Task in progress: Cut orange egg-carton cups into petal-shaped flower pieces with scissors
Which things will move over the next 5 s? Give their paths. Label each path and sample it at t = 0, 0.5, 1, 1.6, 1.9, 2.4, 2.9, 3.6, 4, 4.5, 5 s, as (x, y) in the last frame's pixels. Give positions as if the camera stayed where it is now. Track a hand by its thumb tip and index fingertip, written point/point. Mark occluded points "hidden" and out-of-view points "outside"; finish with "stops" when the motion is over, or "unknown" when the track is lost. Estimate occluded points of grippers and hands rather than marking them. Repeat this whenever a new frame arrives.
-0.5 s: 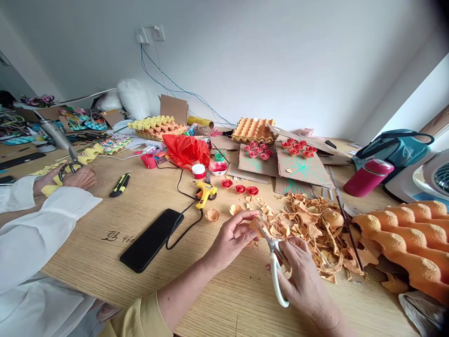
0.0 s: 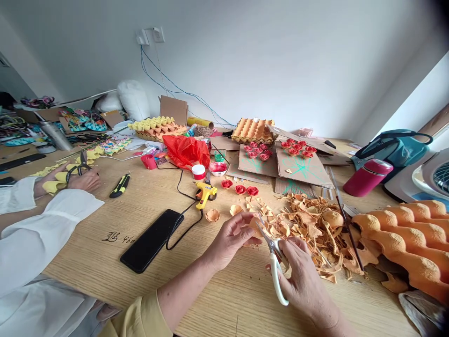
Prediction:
white-handled scissors: (274, 254) (273, 254) (273, 256) (273, 255) (274, 256) (273, 252) (273, 256) (273, 256) (273, 258) (283, 252) (305, 253)
left hand: (255, 230)/(257, 218) (258, 233)/(259, 222) (257, 231)/(259, 214) (259, 236)/(259, 217) (258, 235)/(257, 215) (260, 237)/(257, 218) (261, 236)/(260, 218) (261, 240)/(260, 223) (262, 236)/(261, 219) (248, 223)/(252, 208) (246, 219)/(260, 218)
right hand: (270, 261)/(279, 267) (270, 263)/(278, 266) (269, 263)/(282, 274) (270, 263)/(280, 270) (269, 262)/(284, 274) (269, 261)/(277, 261) (270, 264)/(282, 274) (270, 265)/(278, 266) (269, 265)/(281, 274) (276, 255)/(279, 261) (304, 263)/(284, 259)

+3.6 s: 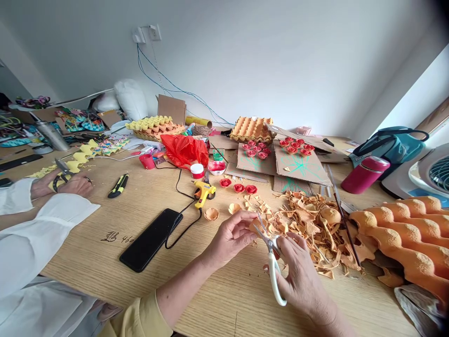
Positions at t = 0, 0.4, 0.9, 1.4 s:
white-handled scissors: (272, 253) (271, 255) (281, 249) (303, 249)
left hand: (259, 237)/(258, 220) (260, 234)/(259, 217) (247, 221)/(250, 205) (245, 217)/(258, 216)
right hand: (268, 262)/(276, 263) (268, 262)/(279, 271) (274, 252)/(278, 258) (301, 259)/(282, 256)

